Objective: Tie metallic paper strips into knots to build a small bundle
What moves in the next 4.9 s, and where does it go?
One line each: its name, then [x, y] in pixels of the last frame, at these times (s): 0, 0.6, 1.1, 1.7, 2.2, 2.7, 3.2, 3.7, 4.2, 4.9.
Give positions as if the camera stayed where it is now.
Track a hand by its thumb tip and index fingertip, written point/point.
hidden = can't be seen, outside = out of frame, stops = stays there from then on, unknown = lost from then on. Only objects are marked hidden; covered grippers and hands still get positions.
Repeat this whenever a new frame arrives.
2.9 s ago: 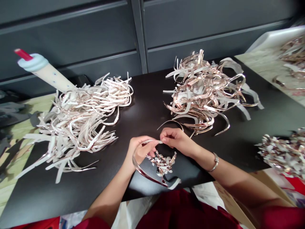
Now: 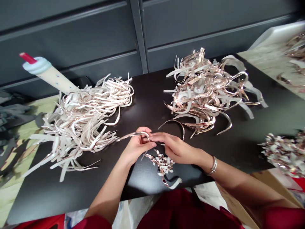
rose-gold metallic strip: [145, 134] [154, 139] [157, 139] [153, 137] [153, 138] [150, 135] [128, 125] hidden hidden hidden
left hand: [156, 145]/[150, 133] [158, 146]/[155, 145] [156, 145]/[154, 152] [154, 145]/[157, 138] [158, 145]/[158, 134] [154, 140]/[154, 134] [142, 134]/[148, 134] [102, 127]/[108, 122] [123, 123]/[122, 116] [162, 125]/[161, 128]
right hand: [169, 147]/[151, 140] [178, 130]/[180, 130] [155, 140]/[161, 143] [158, 143]/[153, 135] [164, 138]/[158, 130] [167, 143]/[155, 131] [171, 141]/[159, 131] [164, 143]/[153, 143] [152, 177]/[140, 168] [173, 189]/[158, 172]

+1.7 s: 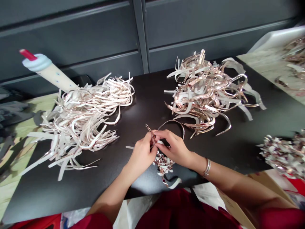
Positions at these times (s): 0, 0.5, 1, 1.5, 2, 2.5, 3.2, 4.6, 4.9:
rose-gold metallic strip: [153, 136] [154, 138] [150, 134] [128, 125] hidden hidden hidden hidden hidden
rose-gold metallic strip: [173, 120] [173, 120] [173, 120] [173, 120] [173, 120] [173, 120] [174, 126] [134, 153] [146, 165]
left hand: [154, 144]/[157, 138] [158, 145]/[159, 134] [155, 139]/[154, 133] [142, 134]/[149, 133] [103, 126]/[109, 121] [123, 122]/[123, 115] [162, 125]/[161, 128] [154, 135]/[155, 141] [155, 137]/[156, 146]
right hand: [159, 143]/[154, 134] [165, 137]/[159, 129] [168, 143]/[156, 130] [171, 140]/[160, 130] [164, 142]/[154, 143] [151, 177]/[140, 168] [172, 188]/[158, 171] [160, 135]/[155, 135] [159, 137]/[155, 136]

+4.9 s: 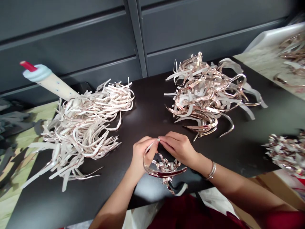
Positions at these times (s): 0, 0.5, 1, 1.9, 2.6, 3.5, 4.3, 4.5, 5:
rose-gold metallic strip: [152, 172] [156, 173] [160, 175] [153, 177] [149, 137] [162, 129] [153, 133] [153, 133] [146, 133]
left hand: [158, 142]/[160, 151] [161, 144]/[162, 154] [162, 147]/[163, 156] [163, 147]/[163, 154] [166, 145]/[160, 153] [160, 151]/[160, 158] [163, 153]/[162, 140] [166, 155]/[160, 140] [161, 149]/[153, 137]
right hand: [163, 142]/[158, 141] [165, 140]/[162, 146] [163, 142]/[164, 148] [166, 143]/[165, 148] [164, 144]/[164, 150] [166, 139]/[167, 142] [160, 147]/[162, 151] [159, 149]/[158, 146] [163, 146]/[154, 141]

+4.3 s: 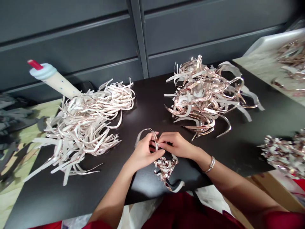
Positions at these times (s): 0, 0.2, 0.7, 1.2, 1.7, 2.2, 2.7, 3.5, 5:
rose-gold metallic strip: [152, 131] [152, 130] [145, 131] [147, 133] [149, 133] [158, 140] [158, 138] [150, 134] [140, 132]
left hand: [161, 151]/[161, 138] [164, 152]/[159, 138] [160, 146]/[152, 135] [157, 149]/[155, 136] [154, 148]/[151, 136] [163, 145]/[161, 148] [157, 146]/[160, 148] [158, 142]/[156, 131] [141, 132]/[143, 137]
right hand: [159, 144]/[160, 149] [157, 147]/[156, 144] [162, 143]/[152, 138] [167, 144]/[154, 135] [171, 141]/[156, 134] [175, 126]/[165, 134] [158, 139]/[159, 139] [165, 142]/[157, 131] [185, 137]/[178, 120]

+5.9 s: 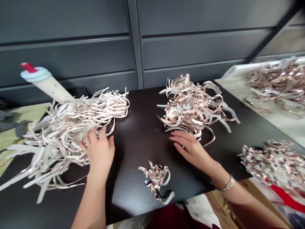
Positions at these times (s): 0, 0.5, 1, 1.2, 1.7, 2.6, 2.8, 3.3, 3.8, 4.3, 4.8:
rose-gold metallic strip: hidden hidden [160, 124] [145, 139] [134, 142] [141, 174] [147, 175] [146, 173] [152, 175] [146, 175] [148, 177]
left hand: [111, 136]/[106, 128] [133, 141]/[136, 136] [143, 147]/[148, 144] [152, 157]/[154, 152] [144, 146]/[144, 148] [149, 148]/[152, 149] [150, 149]/[153, 152] [150, 149]/[154, 151] [150, 150]/[154, 150] [151, 150]/[155, 155] [150, 150]/[153, 154]
right hand: [177, 143]/[170, 138] [144, 174]/[135, 155] [167, 131]/[167, 134] [149, 146]/[151, 150] [158, 134]/[157, 141] [153, 146]/[148, 146] [152, 148]/[149, 149] [153, 146]/[149, 150] [153, 147]/[151, 152] [158, 149]/[159, 152] [154, 144]/[154, 148]

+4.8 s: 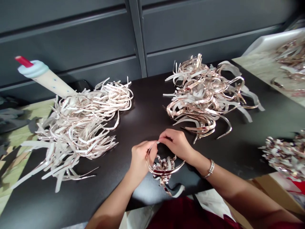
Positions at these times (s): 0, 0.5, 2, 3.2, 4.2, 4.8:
rose-gold metallic strip: [155, 172] [141, 169] [166, 126] [153, 129] [144, 131] [156, 141]
left hand: [157, 145]/[160, 148] [153, 141]/[156, 145] [160, 148]/[160, 154] [155, 146]/[152, 154] [156, 144]/[149, 133] [162, 157]/[159, 148]
right hand: [161, 137]/[161, 142] [162, 134]/[161, 140] [157, 156]/[162, 148] [165, 139]/[160, 134] [164, 149]/[148, 147] [173, 131]/[170, 137]

